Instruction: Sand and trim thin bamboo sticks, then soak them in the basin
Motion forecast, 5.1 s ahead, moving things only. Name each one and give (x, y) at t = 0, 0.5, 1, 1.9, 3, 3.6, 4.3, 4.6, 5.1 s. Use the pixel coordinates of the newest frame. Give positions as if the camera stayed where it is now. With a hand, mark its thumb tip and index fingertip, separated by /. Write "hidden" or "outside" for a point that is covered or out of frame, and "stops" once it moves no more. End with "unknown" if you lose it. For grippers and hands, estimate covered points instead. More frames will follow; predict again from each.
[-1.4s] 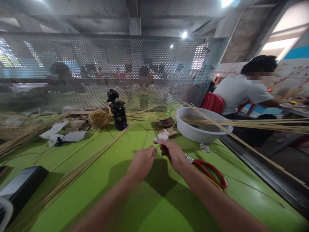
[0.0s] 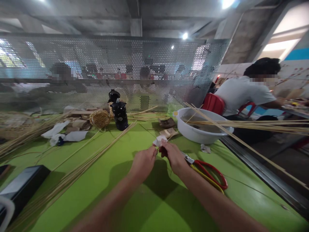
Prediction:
thin bamboo stick: (172, 136) (173, 133) (176, 134) (177, 130) (176, 129) (178, 132) (179, 130) stops

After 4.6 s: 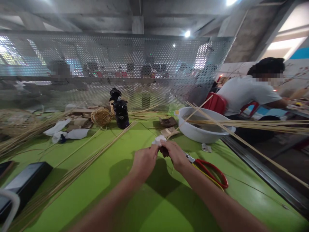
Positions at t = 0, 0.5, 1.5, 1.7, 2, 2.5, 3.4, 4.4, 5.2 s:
white sandpaper scrap: (159, 140) (161, 139) (160, 139) (163, 136) (164, 136) (160, 139) (165, 135) (159, 140) (165, 135)
thin bamboo stick: (179, 127) (181, 127) (180, 127) (184, 126) (183, 128) (183, 126) (188, 124) stops
right hand: (161, 140)/(164, 150) (163, 138)/(164, 148) (161, 140)/(164, 150) (164, 137)/(164, 147) (164, 137)/(164, 147) (162, 138)/(164, 149) (165, 136)/(162, 143) (160, 139)/(162, 152) (164, 136)/(162, 145)

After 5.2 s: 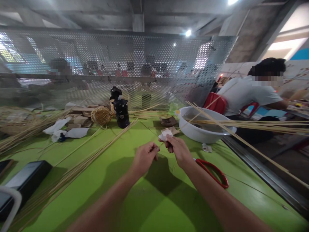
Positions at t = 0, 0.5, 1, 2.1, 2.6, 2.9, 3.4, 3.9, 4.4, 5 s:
white sandpaper scrap: (166, 135) (161, 138) (160, 139) (178, 129) (174, 131) (174, 131) (173, 133) (172, 132) (171, 133) (165, 135)
thin bamboo stick: (188, 122) (187, 121) (189, 123) (145, 126) (99, 153) (92, 159) hidden hidden hidden hidden
bundle of thin bamboo sticks: (84, 165) (84, 165) (84, 165) (84, 165) (84, 165) (84, 165) (84, 165) (84, 165) (92, 166) (99, 163)
left hand: (159, 148)/(158, 154) (158, 147)/(158, 154) (156, 148)/(157, 153) (127, 150)/(128, 155) (68, 182)/(69, 187) (49, 198)/(53, 199) (22, 215)/(5, 211) (100, 160)/(98, 150) (106, 150)/(108, 149) (116, 152)/(113, 149)
right hand: (165, 135)/(163, 145) (163, 137)/(163, 149) (160, 140)/(162, 150) (178, 129)/(176, 133) (173, 132)/(171, 137) (172, 134)/(170, 137) (171, 134)/(170, 138) (171, 134)/(170, 138) (170, 134)/(167, 140) (164, 136)/(162, 143)

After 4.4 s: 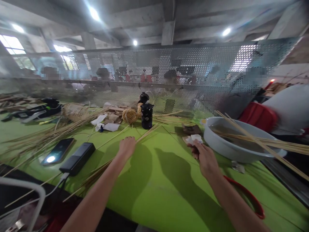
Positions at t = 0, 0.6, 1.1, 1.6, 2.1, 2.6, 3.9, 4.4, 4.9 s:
white sandpaper scrap: (194, 139) (188, 140) (185, 142) (180, 146) (176, 152) (177, 147) (199, 147) hidden hidden
bundle of thin bamboo sticks: (121, 154) (125, 153) (124, 153) (124, 153) (124, 154) (122, 155) (151, 141) (167, 154) (176, 159)
left hand: (132, 143)/(134, 143) (140, 147)/(137, 144) (135, 145)/(136, 147) (134, 146)/(135, 147) (135, 148)/(135, 148) (133, 147)/(135, 147) (161, 131)/(165, 134) (175, 146)/(180, 150) (182, 157)/(182, 163)
right hand: (193, 140)/(190, 146) (187, 142)/(183, 148) (185, 142)/(181, 150) (179, 146)/(180, 157) (174, 153)/(175, 160) (177, 150)/(176, 157) (200, 148)/(207, 156) (193, 141)/(192, 143) (191, 146)/(191, 152)

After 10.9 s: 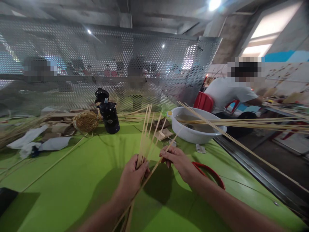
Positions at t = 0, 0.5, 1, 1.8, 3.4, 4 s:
bundle of thin bamboo sticks: (141, 164) (135, 162) (131, 161) (124, 182) (105, 201) (105, 201)
thin bamboo stick: (154, 169) (148, 164) (145, 164) (145, 165) (135, 148) (140, 149)
red and yellow scissors: (203, 170) (203, 170) (203, 170) (203, 170) (190, 171) (165, 161)
left hand: (149, 161)/(148, 166) (146, 157)/(145, 162) (143, 155)/(141, 159) (142, 150)/(143, 150) (141, 140)/(139, 139) (143, 137)/(140, 137)
right hand: (160, 152)/(162, 157) (148, 147)/(153, 153) (146, 148)/(149, 152) (151, 147)/(155, 151) (200, 178)/(190, 162) (163, 160)/(162, 145)

